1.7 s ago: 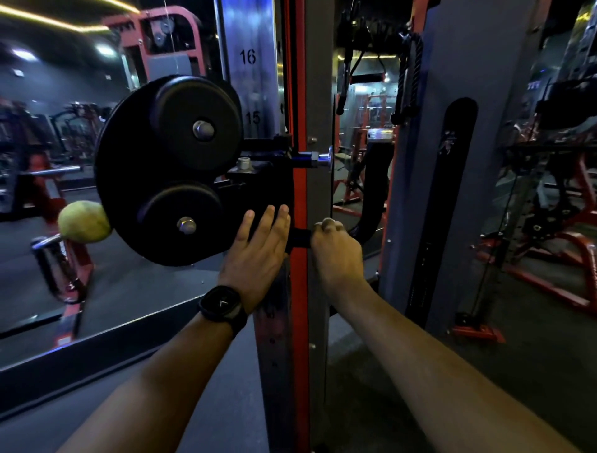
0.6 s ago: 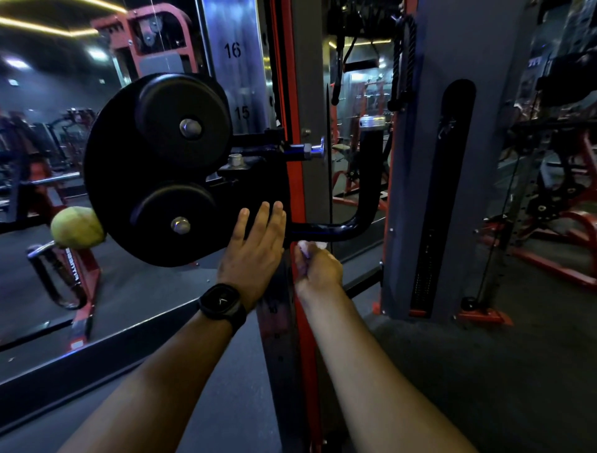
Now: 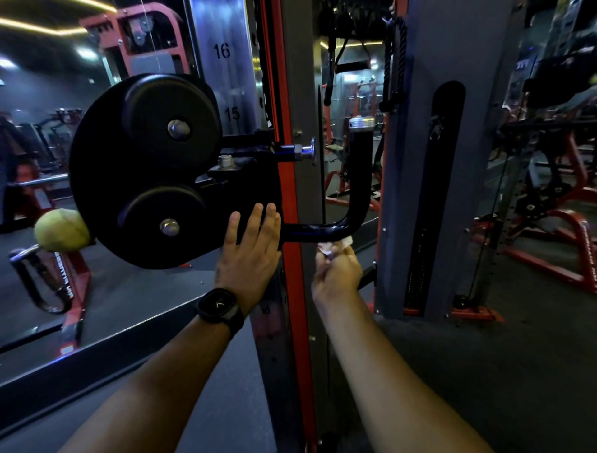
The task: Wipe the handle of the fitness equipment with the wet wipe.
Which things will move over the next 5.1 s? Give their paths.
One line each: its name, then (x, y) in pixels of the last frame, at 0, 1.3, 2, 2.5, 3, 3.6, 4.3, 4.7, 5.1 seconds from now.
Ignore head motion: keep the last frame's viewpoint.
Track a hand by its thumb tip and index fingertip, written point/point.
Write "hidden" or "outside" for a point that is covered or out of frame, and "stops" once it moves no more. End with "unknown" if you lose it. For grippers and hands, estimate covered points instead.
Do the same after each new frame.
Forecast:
white wet wipe: (334, 246) (373, 145) (342, 189) (330, 207) (318, 226) (441, 254) (593, 210) (595, 179) (572, 150)
left hand: (274, 247)/(272, 209) (273, 244)/(274, 206) (258, 250)/(265, 214) (255, 253)/(269, 218) (281, 259)/(277, 226) (407, 284)/(395, 256) (543, 221)/(535, 207) (552, 187)/(546, 177) (537, 154)/(530, 149)
right hand: (333, 249)/(339, 228) (372, 162)/(371, 148) (330, 220)/(339, 215) (294, 230)/(289, 221) (330, 220)/(323, 220) (452, 242)/(443, 243) (595, 206)/(593, 205) outside (577, 151)/(574, 147)

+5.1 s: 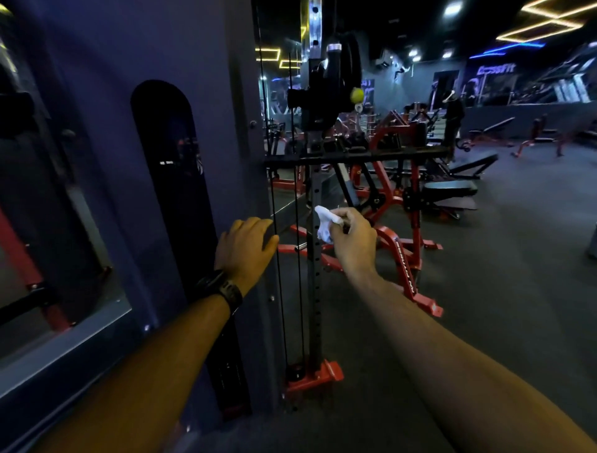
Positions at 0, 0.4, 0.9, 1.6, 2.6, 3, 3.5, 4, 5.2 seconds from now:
white wet wipe: (326, 222) (289, 167) (276, 154) (316, 159) (319, 157) (325, 157) (329, 159) (351, 156) (339, 175)
black straight cable bar: (356, 157) (356, 157) (355, 154) (358, 153) (362, 151) (369, 149) (376, 148) stops
left hand: (275, 234)/(268, 220) (266, 179)/(260, 164) (267, 171)/(264, 154) (277, 178)/(273, 167) (279, 184)/(272, 171) (292, 186)/(283, 175) (299, 187)/(290, 176) (301, 185)/(293, 175) (298, 190)/(289, 180)
right hand: (335, 224)/(329, 217) (297, 171)/(294, 164) (280, 163)/(280, 153) (308, 173)/(309, 161) (317, 170)/(315, 158) (327, 179)/(324, 164) (332, 172)/(331, 160) (348, 165)/(348, 157) (337, 174)/(335, 175)

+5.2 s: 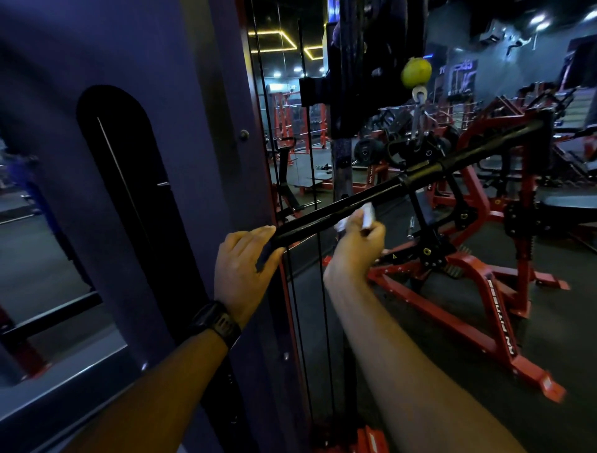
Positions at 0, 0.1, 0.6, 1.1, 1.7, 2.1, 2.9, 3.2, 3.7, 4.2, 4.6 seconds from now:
white wet wipe: (359, 218) (325, 234) (293, 246) (285, 220) (321, 206) (330, 201) (347, 190) (297, 211) (322, 204) (365, 189) (364, 190)
black straight cable bar: (422, 176) (423, 175) (426, 177) (422, 176) (429, 175) (431, 174) (433, 174) (435, 174) (431, 174) (435, 174) (439, 174)
left hand: (278, 246)/(269, 226) (278, 244)/(269, 224) (278, 242)/(269, 221) (279, 246)/(270, 224) (284, 242)/(274, 222) (286, 246)/(277, 225) (291, 244)/(282, 223) (290, 243)/(281, 222) (287, 244)/(278, 223) (286, 245)/(276, 225) (296, 239)/(286, 216)
right hand: (355, 216)/(351, 217) (340, 222)/(336, 225) (289, 238)/(287, 247) (297, 224)/(287, 217) (326, 218)/(313, 205) (341, 227)/(329, 200) (347, 198)/(338, 193) (301, 211)/(301, 220) (323, 206)/(315, 215) (368, 190)/(354, 199) (377, 190)/(358, 191)

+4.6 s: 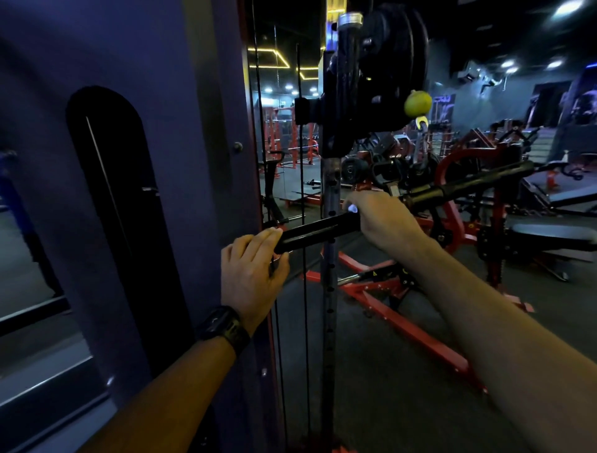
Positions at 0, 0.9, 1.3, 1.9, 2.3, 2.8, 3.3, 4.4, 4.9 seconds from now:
white wet wipe: (353, 208) (389, 197) (333, 226) (386, 248) (450, 237) (488, 202) (442, 186) (457, 172) (441, 170)
black straight cable bar: (423, 198) (429, 196) (426, 197) (418, 203) (450, 197) (460, 190) (420, 197) (410, 198) (395, 199)
left hand: (284, 252)/(276, 229) (299, 249)/(292, 228) (292, 254)/(283, 235) (286, 266)/(303, 228) (332, 270)/(341, 227) (441, 229)/(437, 202) (423, 212)/(431, 187) (418, 202)/(419, 187) (404, 202)/(404, 188)
right hand: (365, 209)/(346, 208) (402, 200)/(391, 200) (339, 234)/(326, 218) (406, 237)/(391, 232) (463, 230)/(449, 226) (492, 201)/(489, 198) (444, 198)/(437, 182) (458, 183)/(452, 168) (437, 185)/(436, 168)

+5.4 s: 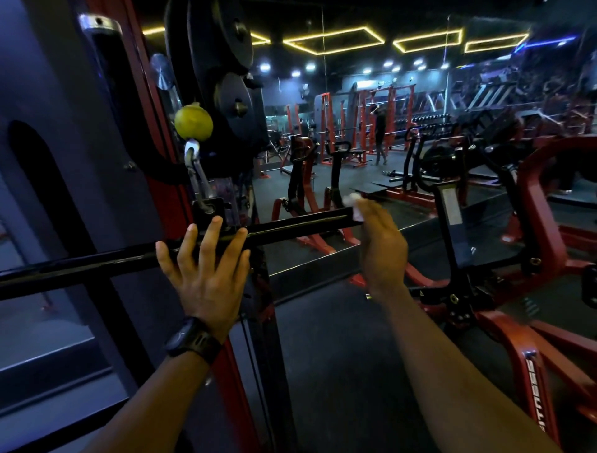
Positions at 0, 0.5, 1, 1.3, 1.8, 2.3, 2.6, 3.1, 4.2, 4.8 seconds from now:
white wet wipe: (355, 205) (373, 219) (310, 220) (294, 228) (273, 232) (231, 245) (237, 195) hidden hidden (391, 202)
black straight cable bar: (215, 245) (205, 242) (194, 240) (190, 241) (192, 240) (186, 240) (191, 240) (204, 237) (205, 239) (210, 241)
left hand: (242, 246)/(236, 229) (235, 246)/(229, 229) (228, 243)/(221, 226) (222, 245)/(216, 228) (221, 244)/(217, 227) (217, 246)/(212, 226) (221, 241)/(209, 222) (229, 243)/(217, 225) (231, 244)/(222, 225) (237, 245)/(228, 226)
right hand: (352, 223)/(354, 197) (365, 222)/(370, 219) (309, 216)/(313, 216) (286, 226)/(290, 224) (265, 227)/(268, 228) (232, 238)/(234, 238) (243, 206)/(236, 190) (250, 225)/(243, 211) (311, 227)/(308, 208) (394, 216)/(395, 200)

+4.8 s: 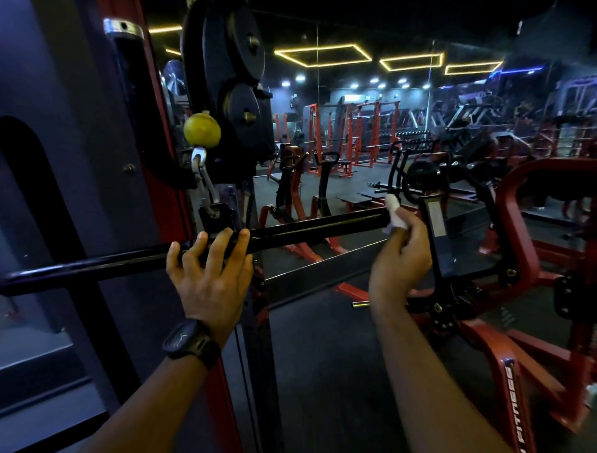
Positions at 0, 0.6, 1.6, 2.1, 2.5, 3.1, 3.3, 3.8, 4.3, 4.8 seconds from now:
white wet wipe: (395, 213) (340, 227) (279, 238) (254, 241) (236, 272) (170, 313) (137, 306) (90, 227) (112, 188) (168, 183)
black straight cable bar: (219, 247) (208, 244) (209, 246) (206, 245) (198, 247) (177, 254) stops
left hand: (244, 251)/(236, 232) (231, 250)/(224, 231) (236, 248)/(225, 228) (234, 250)/(225, 230) (211, 264)/(212, 239) (134, 312)/(140, 275) (91, 316)/(100, 278) (63, 240)/(71, 212) (129, 196)/(138, 172) (205, 192)/(205, 157)
right hand: (397, 227)/(398, 212) (335, 226)/(340, 219) (283, 235)/(284, 230) (257, 245)/(259, 234) (243, 269)/(237, 270) (176, 308)/(176, 289) (153, 301)/(151, 280) (103, 229)/(99, 213) (111, 194)/(125, 181) (172, 209)/(165, 175)

